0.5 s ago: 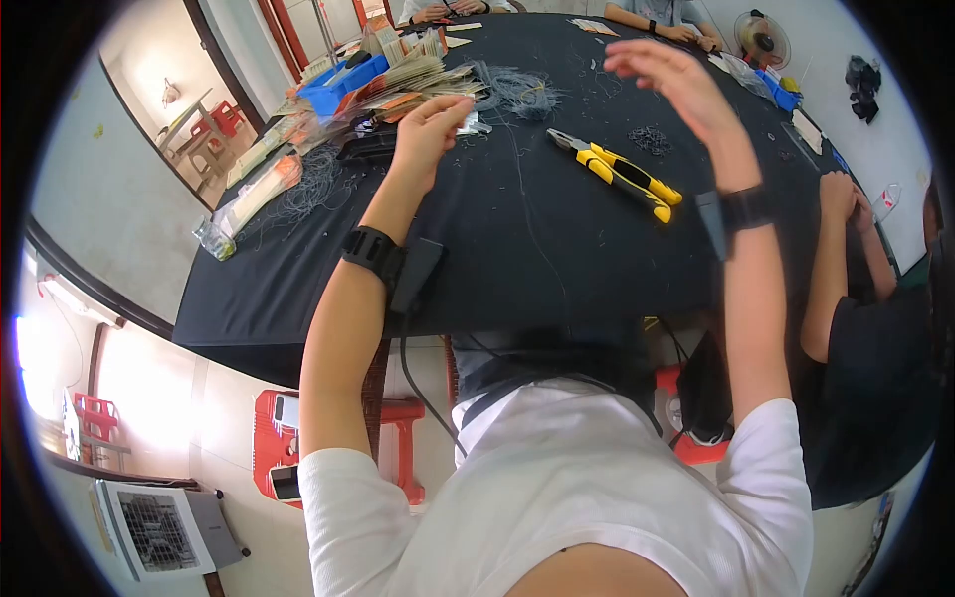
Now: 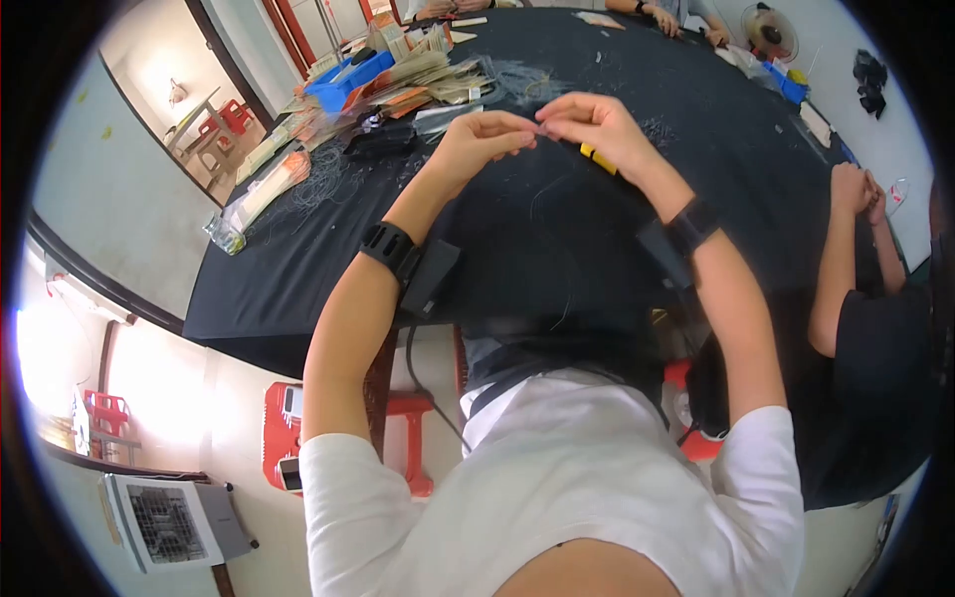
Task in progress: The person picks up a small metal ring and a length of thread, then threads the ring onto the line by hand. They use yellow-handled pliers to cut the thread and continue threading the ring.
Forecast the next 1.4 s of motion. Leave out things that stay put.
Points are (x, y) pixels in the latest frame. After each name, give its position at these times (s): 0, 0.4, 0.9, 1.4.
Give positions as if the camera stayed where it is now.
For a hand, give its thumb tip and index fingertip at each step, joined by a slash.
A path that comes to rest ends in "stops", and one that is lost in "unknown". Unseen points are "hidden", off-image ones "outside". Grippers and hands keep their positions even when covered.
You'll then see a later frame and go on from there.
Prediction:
right hand: (553, 127)/(540, 117) (549, 135)/(537, 129) (558, 131)/(550, 125) (552, 143)/(550, 144)

